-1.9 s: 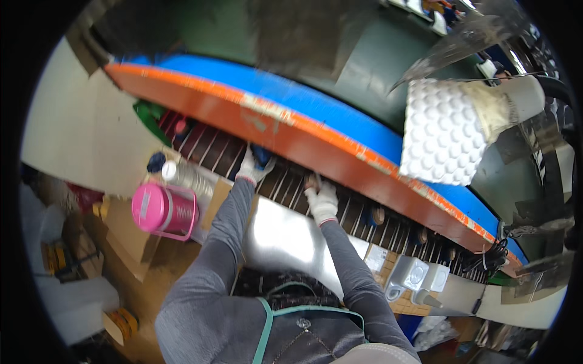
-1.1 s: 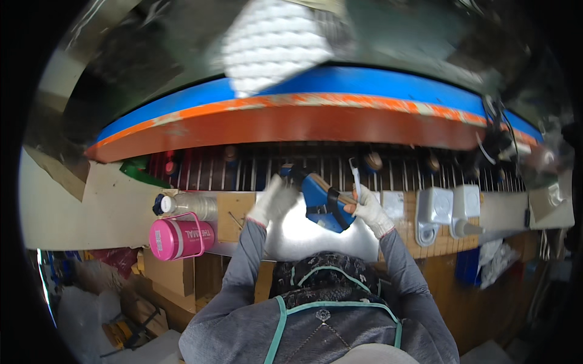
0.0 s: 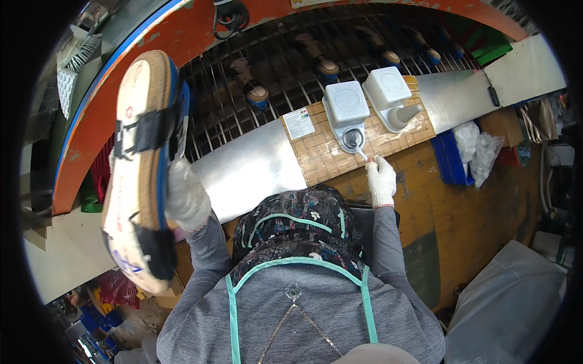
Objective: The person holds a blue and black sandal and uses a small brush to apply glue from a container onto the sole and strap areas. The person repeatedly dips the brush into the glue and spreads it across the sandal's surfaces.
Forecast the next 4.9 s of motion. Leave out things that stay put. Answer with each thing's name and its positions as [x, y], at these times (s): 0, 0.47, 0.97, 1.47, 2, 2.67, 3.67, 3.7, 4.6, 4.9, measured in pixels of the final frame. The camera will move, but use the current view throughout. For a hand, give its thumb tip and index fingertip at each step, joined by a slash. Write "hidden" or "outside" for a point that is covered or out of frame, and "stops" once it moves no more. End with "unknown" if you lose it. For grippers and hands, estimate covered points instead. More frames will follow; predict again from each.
small white glue brush: [361, 152] [349, 123] [269, 119] [252, 96] [242, 123] [240, 139] [236, 144] [237, 145] [257, 128] [263, 174]
black-strapped sandal on blue last, marked 40: [146, 168] [250, 156] [242, 163] [228, 164] [217, 162] [209, 163] [205, 167] [205, 167] [215, 156] [214, 154]
left hand: [177, 165]/[149, 155] [241, 143]/[231, 134] [235, 155]/[226, 158] [226, 162]/[214, 164] [210, 156]/[203, 156] [201, 158]/[194, 159] [196, 159]/[192, 159] [196, 158]/[190, 158] [207, 146]/[186, 143] [203, 147]/[185, 140]
right hand: [368, 163]/[371, 159] [373, 141]/[375, 134] [286, 139]/[288, 126] [279, 106]/[278, 89] [274, 123]/[270, 110] [269, 148]/[271, 135] [265, 145]/[267, 129] [265, 145]/[267, 130] [277, 146]/[281, 140] [279, 188]/[282, 183]

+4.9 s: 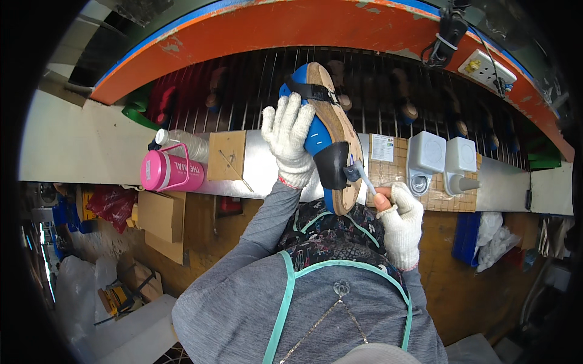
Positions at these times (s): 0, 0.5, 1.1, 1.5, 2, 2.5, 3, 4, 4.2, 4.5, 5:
small white glue brush: [364, 177] [356, 149] [361, 186] [368, 173] [373, 167] [384, 146] [392, 151] [423, 190] [420, 196] [420, 193] [401, 159]
black-strapped sandal on blue last, marked 40: [328, 136] [319, 139] [322, 139] [329, 141] [339, 139] [366, 146] [372, 160] [310, 160] [316, 162] [337, 160] [374, 164]
left hand: [317, 124]/[312, 108] [310, 127]/[302, 108] [310, 131]/[301, 109] [316, 133]/[311, 109] [325, 139]/[322, 114] [358, 176]/[353, 140] [370, 211]/[376, 179] [310, 144]/[330, 133] [281, 138]/[334, 131] [300, 124]/[347, 133] [370, 151]/[374, 140]
right hand: [375, 196]/[374, 193] [369, 169]/[372, 165] [368, 202]/[369, 198] [377, 193]/[380, 189] [380, 183]/[383, 176] [391, 162]/[395, 152] [398, 162]/[401, 152] [425, 202]/[428, 203] [425, 205]/[423, 208] [423, 204]/[423, 204] [409, 176]/[416, 167]

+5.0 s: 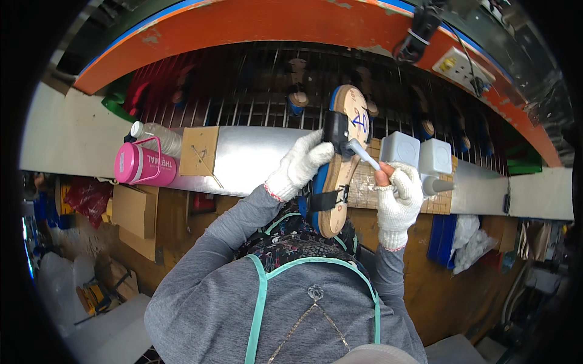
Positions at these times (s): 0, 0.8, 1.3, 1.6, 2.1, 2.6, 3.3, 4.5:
small white glue brush: [365, 156] [343, 131] [350, 151] [343, 136] [326, 151] [324, 176] [326, 150] [318, 163]
black-strapped sandal on blue last, marked 40: [337, 160] [316, 148] [318, 151] [311, 155] [297, 149] [296, 136] [294, 143] [284, 151]
left hand: [331, 146]/[339, 137] [308, 123]/[322, 127] [301, 112]/[325, 113] [298, 119]/[319, 124] [282, 117]/[301, 118] [274, 104]/[291, 101] [267, 108]/[285, 108] [263, 109]/[283, 120]
right hand: [374, 173]/[381, 164] [359, 145]/[364, 135] [360, 165]/[365, 158] [356, 153]/[362, 145] [340, 166]/[346, 156] [339, 182]/[344, 172] [339, 163]/[342, 158] [330, 170]/[334, 162]

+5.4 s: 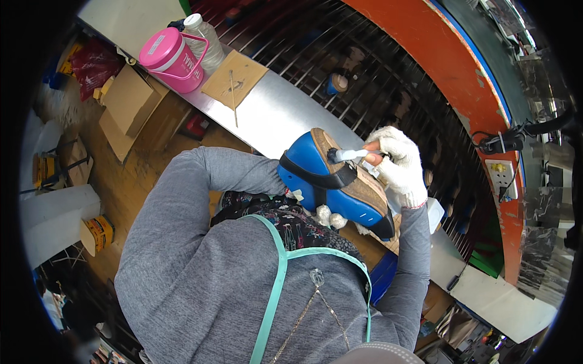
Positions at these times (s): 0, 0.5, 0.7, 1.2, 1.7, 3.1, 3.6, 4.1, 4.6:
small white glue brush: [351, 155] [347, 164] [357, 170] [361, 147] [373, 130] [318, 91] [323, 86] [352, 79] [386, 213]
black-strapped sandal on blue last, marked 40: [337, 184] [329, 192] [332, 191] [363, 135] [338, 113] [280, 37] [265, 37] [284, 23] [284, 23]
black-strapped cork sandal on blue last: [343, 75] [343, 75] [343, 75] [343, 75] [343, 75] [325, 85] [321, 87] [331, 90] [322, 112]
left hand: [370, 179]/[378, 186] [366, 173]/[374, 189] [365, 160]/[375, 182] [347, 93]/[363, 110] [307, 82]/[342, 105] [270, 30]/[282, 35] [251, 33]/[262, 43] [307, 69]/[307, 82] [311, 112]/[326, 100]
right hand: [365, 161]/[366, 149] [363, 168]/[365, 157] [376, 174]/[378, 163] [373, 171]/[379, 169] [364, 149]/[362, 147] [317, 95]/[332, 89] [315, 85]/[326, 94] [343, 82]/[362, 84] [379, 219]/[378, 220]

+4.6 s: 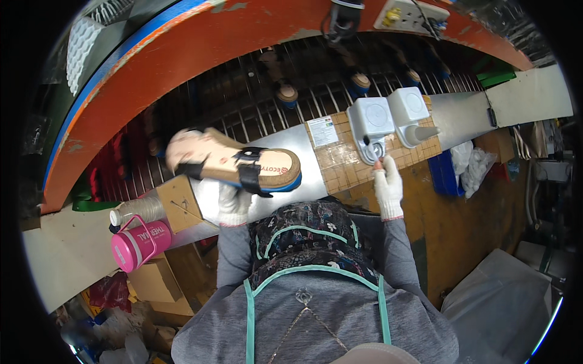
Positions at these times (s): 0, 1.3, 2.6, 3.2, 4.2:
small white glue brush: [373, 151] [396, 148] [348, 126] [335, 141] [311, 136]
black-strapped cork sandal on blue last: [235, 164] [317, 188] [302, 206] [291, 201] [265, 205]
left hand: [225, 181]/[229, 149] [309, 168]/[292, 151] [292, 179]/[297, 180] [280, 168]/[282, 166] [267, 170]/[236, 175]
right hand: [373, 163]/[374, 162] [410, 163]/[415, 163] [376, 141]/[383, 128] [371, 150]/[377, 137] [334, 159]/[332, 152]

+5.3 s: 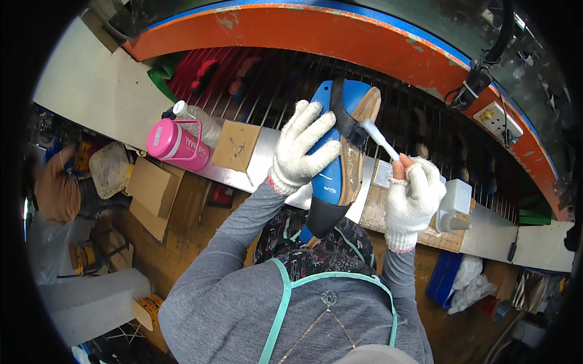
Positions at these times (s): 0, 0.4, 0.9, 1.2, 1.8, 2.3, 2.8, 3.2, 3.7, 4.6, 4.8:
small white glue brush: [381, 141] [381, 144] [380, 150] [378, 155] [368, 175] [365, 190] [367, 189] [373, 166] [371, 177] [385, 168] [379, 177]
black-strapped cork sandal on blue last: [339, 159] [342, 156] [345, 157] [343, 156] [339, 155] [339, 151] [342, 146] [341, 146] [343, 140] [351, 143] [352, 147]
left hand: [331, 151]/[336, 147] [334, 146]/[340, 143] [335, 147]/[343, 144] [335, 146]/[341, 141] [332, 141]/[333, 133] [335, 138]/[331, 125] [336, 135]/[334, 115] [335, 135]/[336, 114] [336, 129]/[336, 107] [338, 135]/[343, 109] [344, 141]/[343, 116]
right hand: [394, 165]/[403, 158] [400, 161]/[409, 151] [399, 166]/[408, 156] [400, 168]/[406, 158] [385, 187]/[390, 179] [383, 198]/[389, 191] [376, 206]/[371, 207] [382, 186]/[384, 183] [377, 192]/[381, 187] [389, 187]/[393, 183] [383, 191]/[388, 186]

